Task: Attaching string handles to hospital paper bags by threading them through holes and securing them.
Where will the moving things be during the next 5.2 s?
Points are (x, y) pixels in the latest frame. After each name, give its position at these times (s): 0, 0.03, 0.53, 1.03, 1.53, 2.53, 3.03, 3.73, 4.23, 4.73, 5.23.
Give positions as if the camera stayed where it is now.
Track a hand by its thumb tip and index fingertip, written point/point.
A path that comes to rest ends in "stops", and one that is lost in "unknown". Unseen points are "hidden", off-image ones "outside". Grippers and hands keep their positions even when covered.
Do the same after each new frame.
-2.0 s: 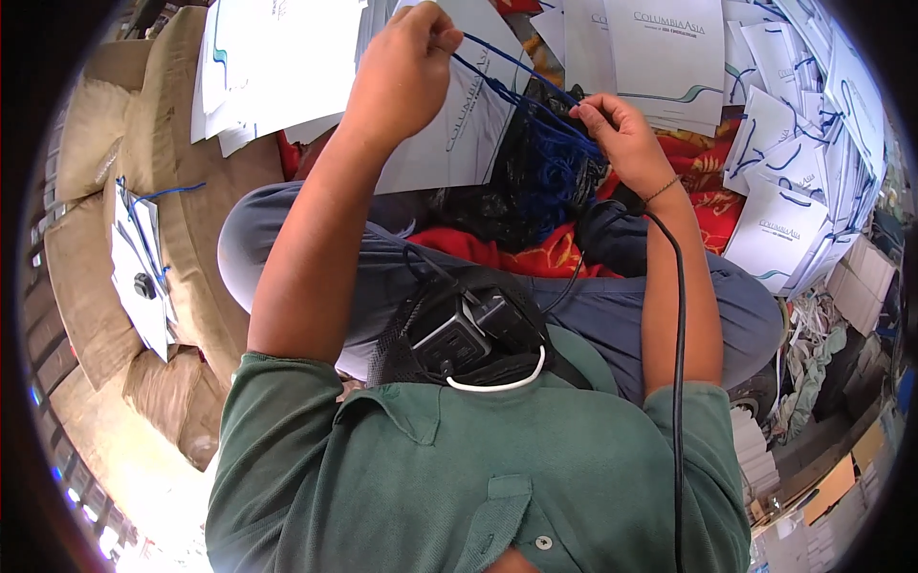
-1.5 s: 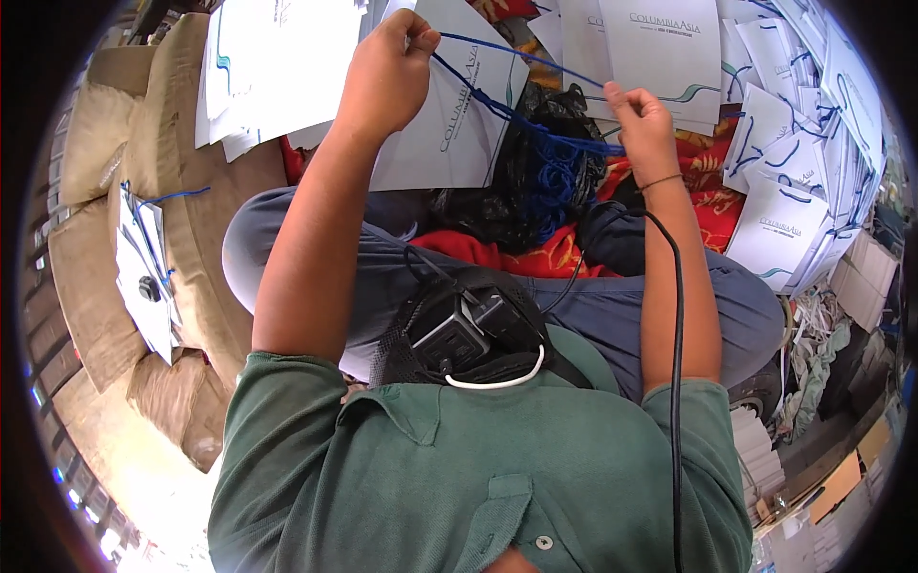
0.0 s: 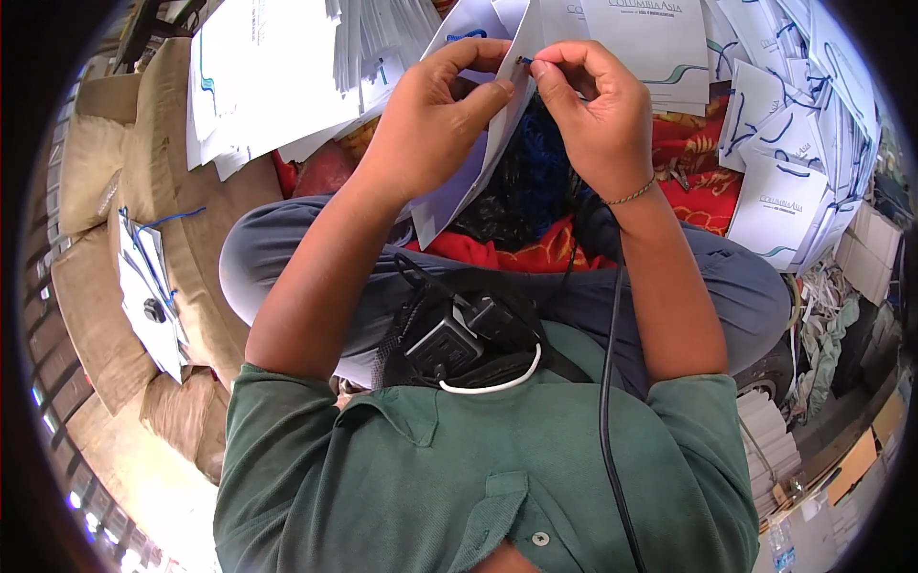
white Columbia Asia paper bag: (480, 136) (481, 136) (484, 141) (480, 137) (481, 139) (484, 141) (485, 137) (488, 138) (487, 138) (492, 137) (501, 137)
blue string handle: (526, 62) (527, 62) (527, 64) hidden hidden (519, 86) (529, 73) hidden hidden hidden hidden
left hand: (508, 88)/(511, 57) (508, 88)/(511, 57) (519, 93)/(521, 58) (503, 78)/(507, 71) (496, 87)/(495, 86) (508, 82)/(522, 76) (513, 76)/(527, 66) (512, 75)/(530, 66) (511, 76)/(522, 68) (517, 81)/(524, 73) (510, 78)/(500, 66)
right hand: (536, 68)/(539, 63) (535, 68)/(539, 63) (533, 69)/(537, 64) (523, 81)/(528, 72) (524, 87)/(524, 77) (530, 84)/(535, 71) (533, 70)/(539, 65) (531, 76)/(562, 62) (530, 73)/(535, 69) (539, 71)/(549, 43) (526, 84)/(543, 50)

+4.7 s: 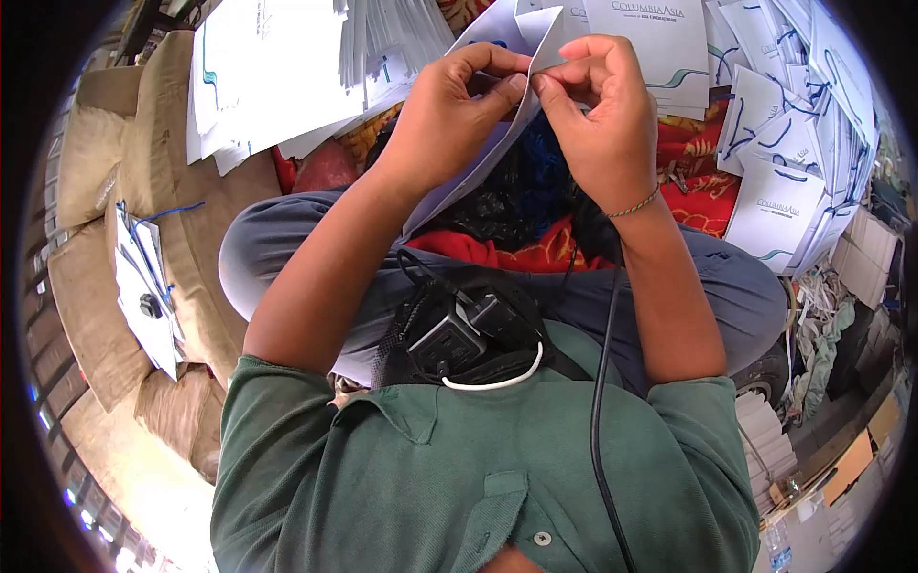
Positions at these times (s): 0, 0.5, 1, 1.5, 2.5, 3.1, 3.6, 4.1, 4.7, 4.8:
white Columbia Asia paper bag: (496, 136) (505, 136) (483, 137) (483, 125) (491, 125) (499, 117) (491, 129) (491, 129) (497, 111) (499, 90)
blue string handle: hidden hidden (544, 56) (537, 63) (524, 57) (534, 60) (530, 68) (539, 74) (543, 85) (561, 78)
left hand: (522, 81)/(529, 74) (515, 78)/(505, 66) (519, 56)/(508, 22) (516, 72)/(514, 59) (511, 73)/(514, 45) (521, 71)/(520, 60) (522, 78)/(520, 50) (525, 78)/(522, 68) (533, 87)/(519, 81) (533, 90)/(519, 80)
right hand: (545, 72)/(555, 45) (531, 84)/(549, 52) (529, 77)/(532, 54) (550, 67)/(561, 60) (534, 73)/(537, 62) (538, 80)/(542, 67) (538, 79)/(536, 68) (532, 89)/(544, 83) (554, 83)/(574, 90) (580, 70)/(599, 81)

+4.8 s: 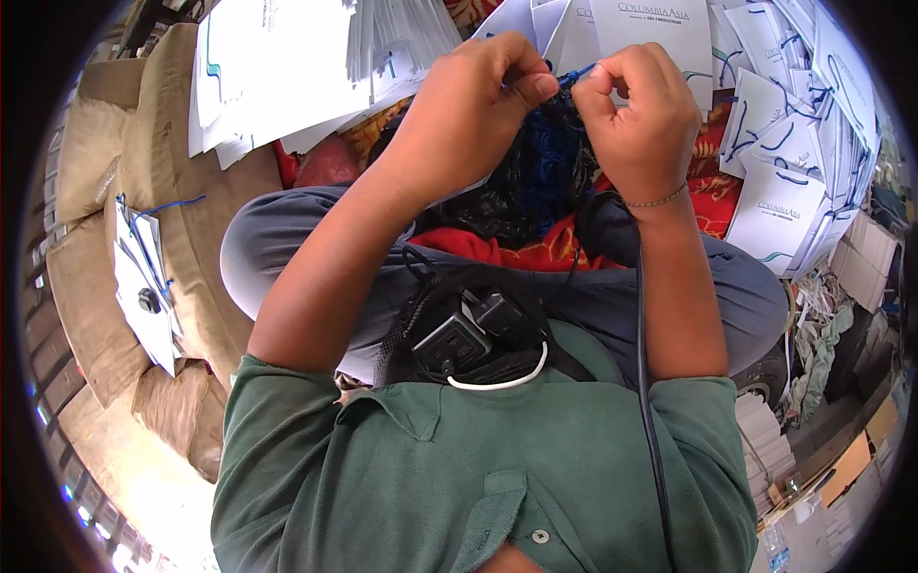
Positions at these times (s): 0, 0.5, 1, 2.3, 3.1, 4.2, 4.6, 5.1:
white Columbia Asia paper bag: (509, 86) (507, 88) (490, 87) (472, 81) (484, 58) (496, 68) stops
blue string handle: (571, 76) (636, 43) (531, 58) (551, 48) (518, 33) (529, 39) (529, 38) (530, 31)
left hand: (543, 87)/(529, 77) (501, 115)/(509, 80) (485, 79)/(487, 46) (445, 52)/(428, 31) (472, 82)/(479, 50) (489, 86)/(500, 64) stops
right hand: (590, 69)/(609, 80) (697, 50)/(692, 52) (540, 176)/(544, 168) (611, 126)/(604, 132) (542, 81)/(559, 87) (518, 84)/(522, 83) (513, 87)/(520, 86) (506, 91)/(511, 88)

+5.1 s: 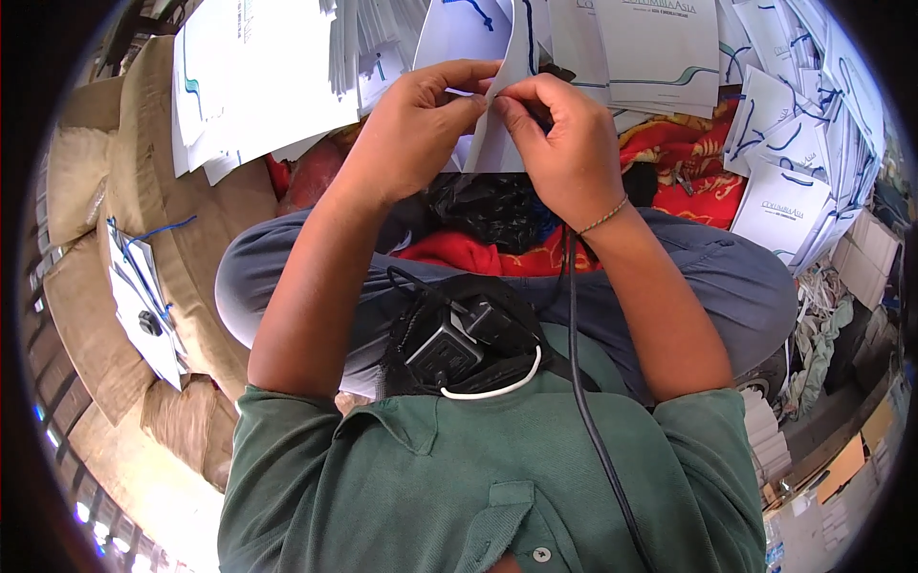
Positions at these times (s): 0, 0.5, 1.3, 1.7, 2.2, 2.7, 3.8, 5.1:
white Columbia Asia paper bag: (488, 79) (482, 84) (485, 75) (473, 63) (455, 22) outside outside (747, 41)
blue string handle: (531, 36) (532, 30) (525, 70) (511, 77) (493, 20) (484, 11) (419, 35) outside
white Columbia Asia paper bag: (255, 66) (255, 66) (255, 66) (255, 66) (255, 66) (255, 66) (255, 66) outside
left hand: (485, 98)/(500, 76) (476, 85)/(482, 61) (500, 85)/(508, 67) (516, 97)/(512, 72) (505, 77)/(500, 78) (513, 96)/(506, 87) (375, 58)/(373, 3) (219, 4)/outside
right hand: (504, 104)/(510, 99) (500, 103)/(501, 74) (545, 69)/(560, 66) (533, 77)/(536, 74) (532, 87)/(532, 72) (529, 101)/(537, 90) (624, 69)/(643, 73) (535, 129)/(528, 123)

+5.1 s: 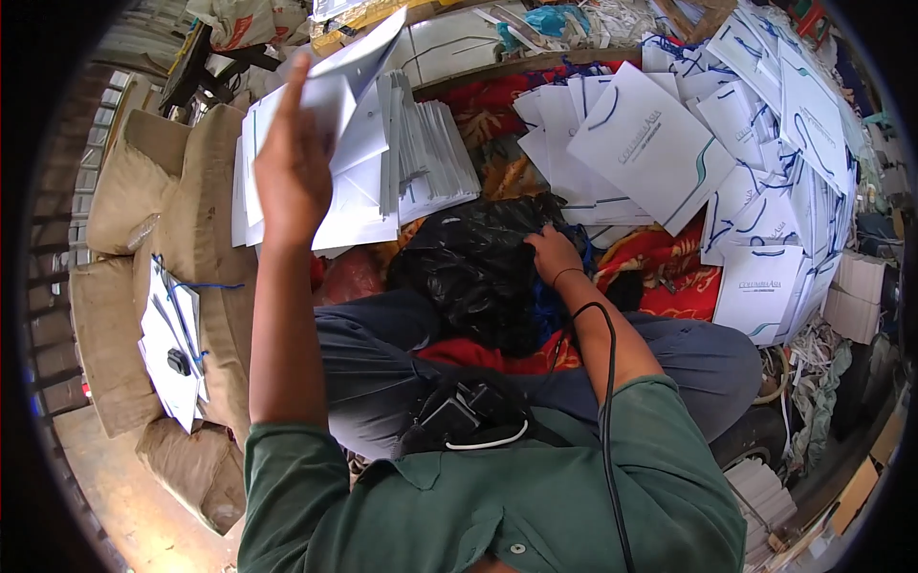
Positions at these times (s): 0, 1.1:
white Columbia Asia paper bag: (344, 86) (492, 190)
left hand: (308, 121)/(317, 75) (387, 273)/(383, 237)
right hand: (537, 248)/(530, 243) (587, 197)/(583, 199)

